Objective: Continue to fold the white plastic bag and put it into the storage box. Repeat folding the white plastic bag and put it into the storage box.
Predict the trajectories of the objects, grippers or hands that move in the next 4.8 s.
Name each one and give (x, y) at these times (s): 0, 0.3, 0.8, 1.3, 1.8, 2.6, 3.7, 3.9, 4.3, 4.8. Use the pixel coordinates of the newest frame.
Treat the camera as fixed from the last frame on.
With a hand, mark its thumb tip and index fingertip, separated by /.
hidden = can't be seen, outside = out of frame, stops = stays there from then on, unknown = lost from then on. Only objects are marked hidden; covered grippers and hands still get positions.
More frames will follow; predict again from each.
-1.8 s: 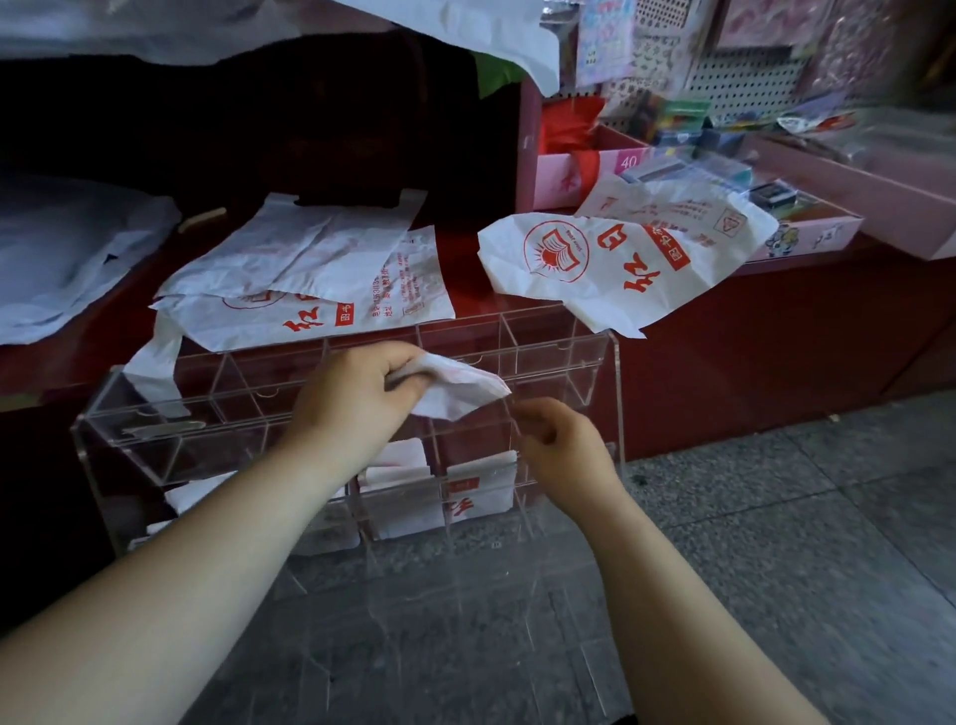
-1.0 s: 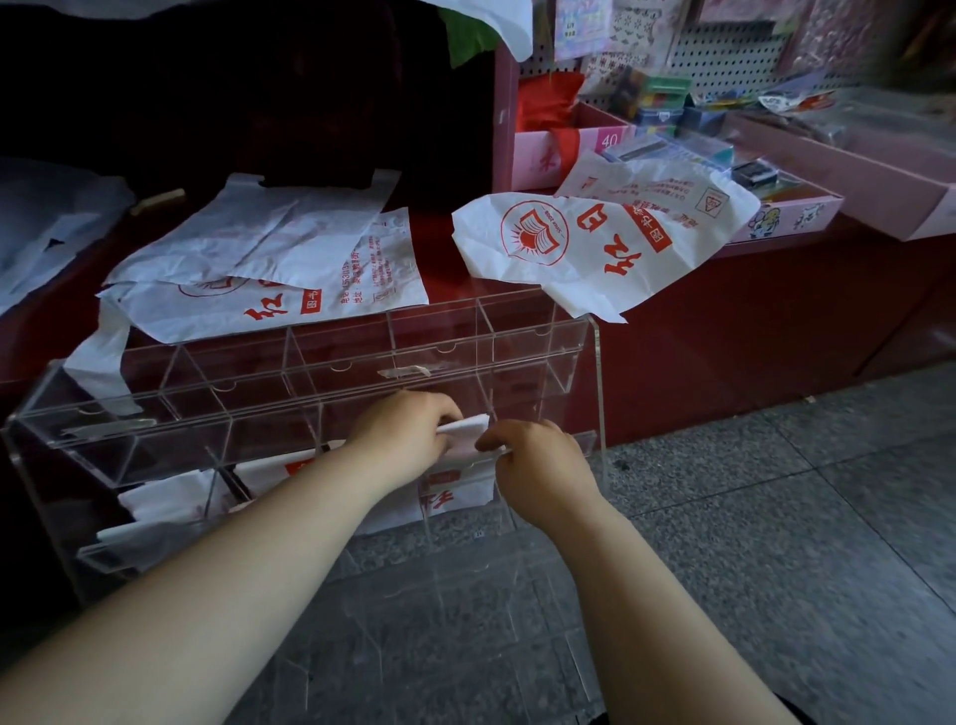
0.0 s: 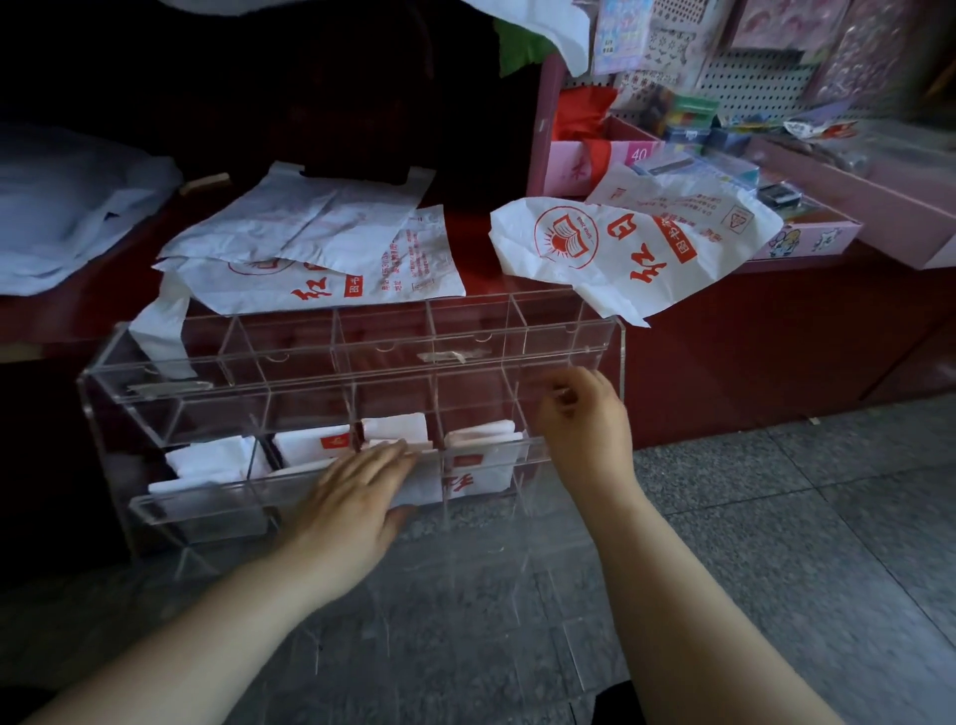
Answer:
white plastic bag with red print: (633, 242) (633, 242) (625, 237) (498, 339) (406, 380) (389, 433) (390, 444) (390, 446) (391, 411) (407, 445)
left hand: (418, 483)/(424, 422) (407, 550)/(394, 529) (409, 510)/(408, 421) (302, 385)/(328, 382) (298, 388)/(310, 400) (249, 421)/(262, 431) unknown
right hand: (552, 392)/(537, 379) (546, 350)/(560, 314) (605, 291)/(611, 297) (391, 389)/(392, 378) (434, 389)/(442, 380) (516, 404)/(514, 425) unknown

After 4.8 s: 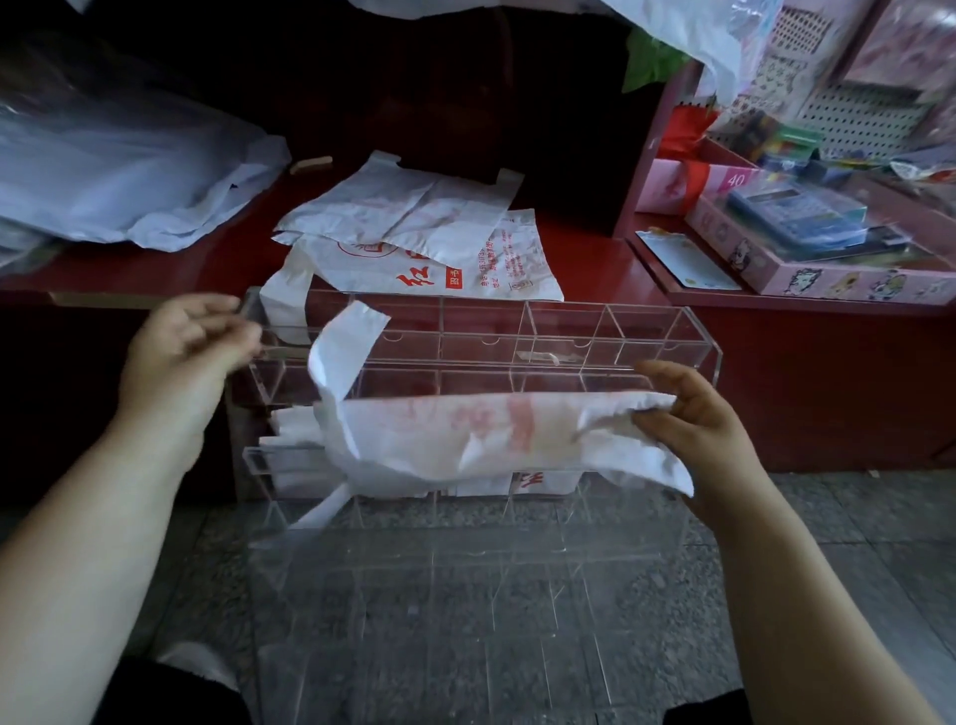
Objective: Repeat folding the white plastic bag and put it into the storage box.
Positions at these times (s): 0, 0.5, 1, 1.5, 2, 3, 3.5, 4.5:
white plastic bag with red print: (493, 437) (482, 568) (454, 484) (440, 499) (460, 481) (517, 517) (534, 440) (487, 439)
left hand: (256, 314)/(239, 300) (496, 472)/(438, 502) (469, 420)/(452, 418) (458, 396)/(468, 397) (482, 431)/(477, 412) (508, 490)/(448, 505) (386, 383)/(409, 396) (353, 418)/(363, 437)
right hand: (627, 415)/(623, 372) (544, 447)/(552, 411) (560, 423)/(577, 451) (525, 422)/(525, 441) (552, 419)/(576, 383) (618, 381)/(627, 399) (722, 370)/(708, 385) (623, 461)/(594, 440)

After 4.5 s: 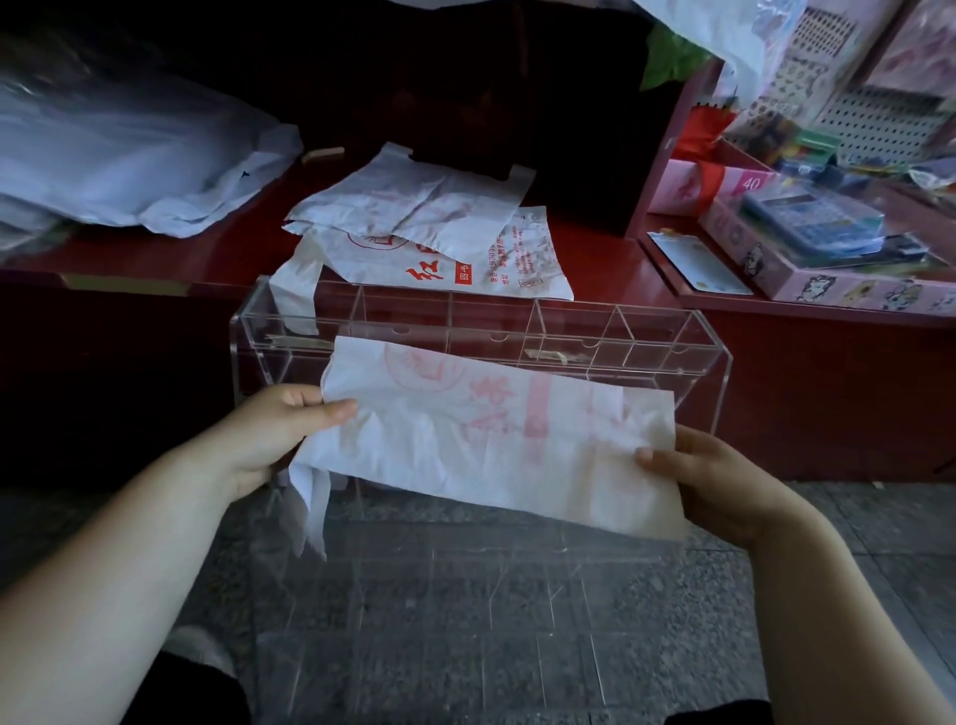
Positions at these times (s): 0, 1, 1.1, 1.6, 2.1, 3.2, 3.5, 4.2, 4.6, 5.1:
white plastic bag with red print: (493, 437) (499, 422) (499, 430) (493, 433) (488, 494) (421, 370) (443, 384) (441, 375) (435, 376) (439, 363)
left hand: (358, 411)/(368, 430) (304, 387)/(337, 393) (308, 351)/(342, 398) (360, 403)/(363, 380) (507, 457)/(494, 412) (428, 362)/(448, 357) (449, 385)/(476, 393) (466, 424)/(469, 417) (454, 431)/(452, 431) (463, 472)/(467, 465)
right hand: (630, 464)/(600, 442) (664, 381)/(652, 406) (711, 377)/(652, 411) (637, 425)/(637, 402) (593, 408)/(597, 406) (424, 497)/(428, 524) (471, 451)/(476, 458) (463, 468)/(451, 483) (464, 464)/(449, 501) (480, 463)/(472, 476)

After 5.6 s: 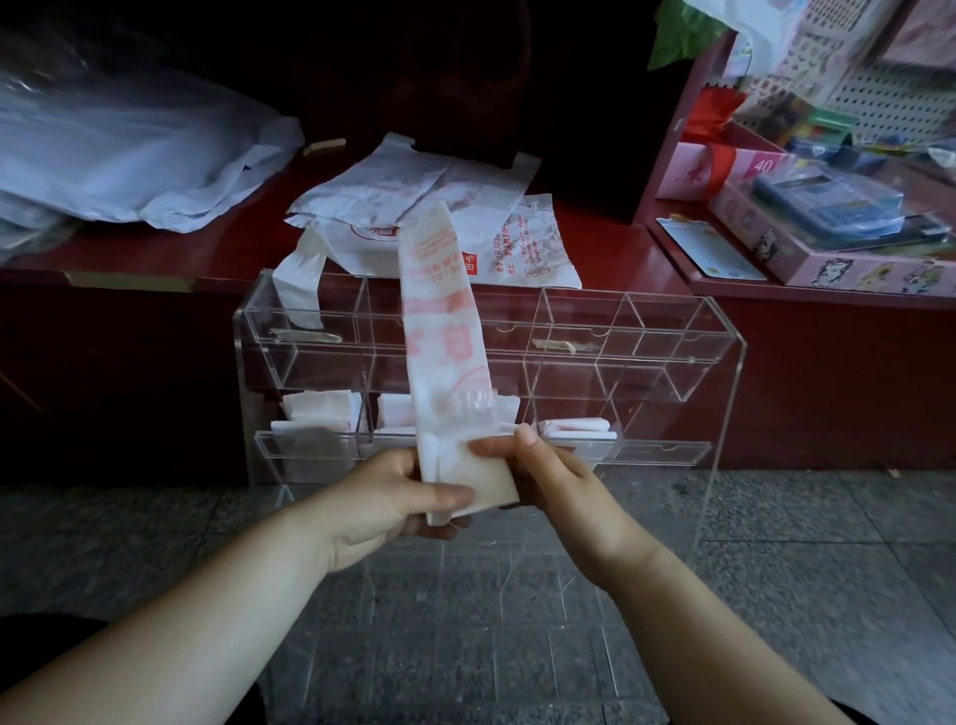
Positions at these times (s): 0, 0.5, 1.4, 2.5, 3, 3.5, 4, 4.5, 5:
white plastic bag with red print: (451, 366) (463, 388) (486, 367) (543, 415) (514, 422) (452, 446) (486, 457) (512, 419) (511, 467)
left hand: (488, 519)/(484, 481) (506, 527)/(488, 501) (459, 428)/(490, 418) (510, 454)/(492, 481) (500, 418)/(500, 424) (454, 406)/(464, 405) (462, 422)/(485, 423) (481, 420)/(508, 428) (487, 479)/(494, 483)
right hand: (499, 420)/(464, 454) (485, 465)/(467, 425) (490, 442)/(501, 495) (529, 416)/(519, 407) (501, 428)/(488, 426) (492, 463)/(487, 396) (482, 488)/(463, 463) (494, 440)/(524, 480) (519, 426)/(521, 420)

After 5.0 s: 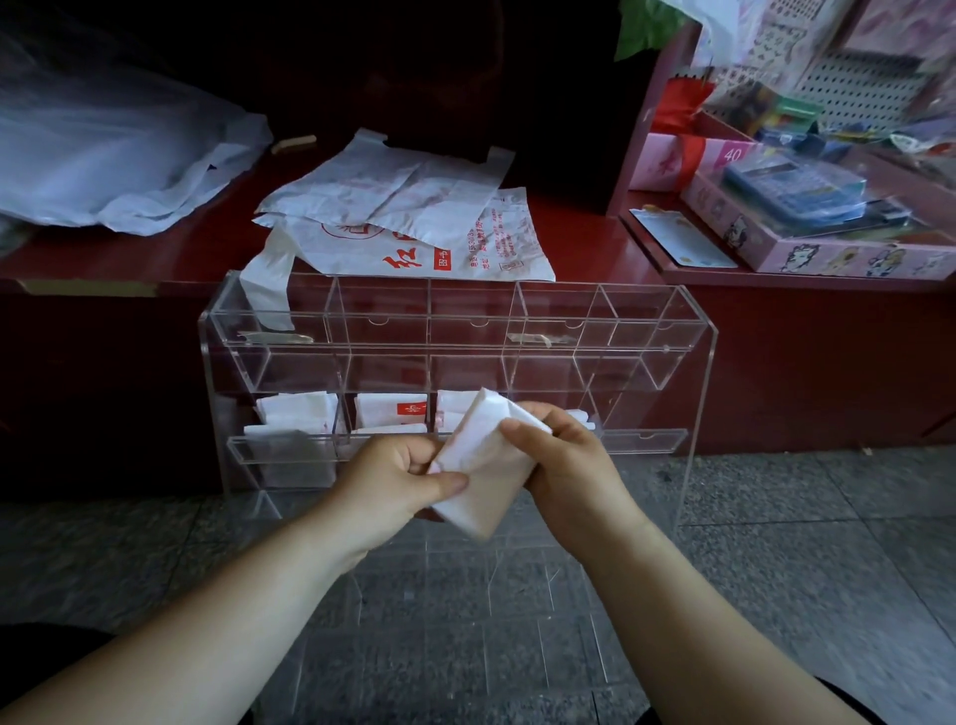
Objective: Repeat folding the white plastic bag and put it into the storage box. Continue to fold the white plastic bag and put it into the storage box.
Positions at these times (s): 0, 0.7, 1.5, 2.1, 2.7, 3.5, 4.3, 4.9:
white plastic bag with red print: (485, 462) (491, 457) (661, 389) (641, 444) (639, 436) stops
white plastic bag with faint show-through print: (388, 188) (388, 188) (388, 188) (388, 188) (388, 188) (377, 186) (387, 315) (400, 412)
left hand: (465, 475)/(470, 479) (462, 446)/(467, 426) (629, 377)/(649, 388) (636, 417)/(636, 388) (443, 407)/(458, 391) (337, 340)/(320, 336) (358, 326)/(357, 312) (308, 412)/(310, 389)
right hand: (495, 421)/(497, 414) (511, 460)/(504, 442) (715, 416)/(701, 409) (709, 413)/(692, 407) (683, 401)/(676, 388) (409, 232)/(419, 198) (443, 429)/(439, 442) (539, 327)/(552, 310)

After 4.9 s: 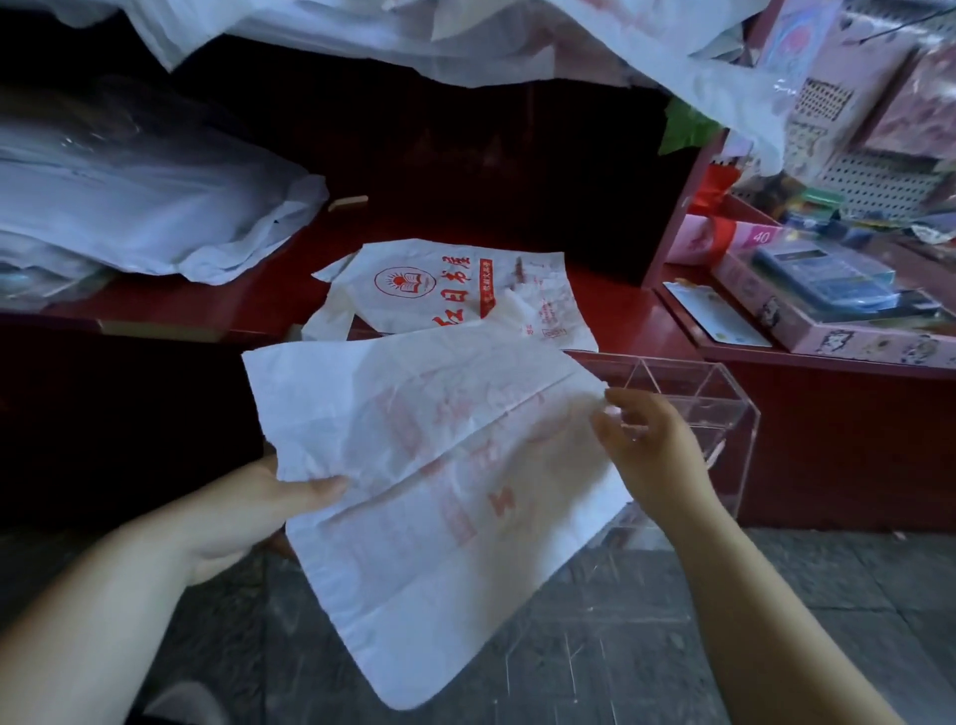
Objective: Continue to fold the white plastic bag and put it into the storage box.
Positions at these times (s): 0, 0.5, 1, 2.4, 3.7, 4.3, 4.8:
white plastic bag with faint show-through print: (438, 471) (437, 439) (450, 473) (458, 480) (505, 526) (511, 519) (533, 549)
left hand: (358, 470)/(356, 444) (337, 443)/(349, 438) (334, 436)/(350, 439) (94, 490)/(86, 481) (433, 486)/(435, 476) (443, 473)/(439, 497) (475, 473)/(501, 487)
right hand: (587, 401)/(597, 383) (590, 448)/(607, 412) (603, 461)/(599, 466) (671, 406)/(632, 460) (525, 471)/(524, 497) (545, 463)/(544, 479) (579, 515)/(555, 406)

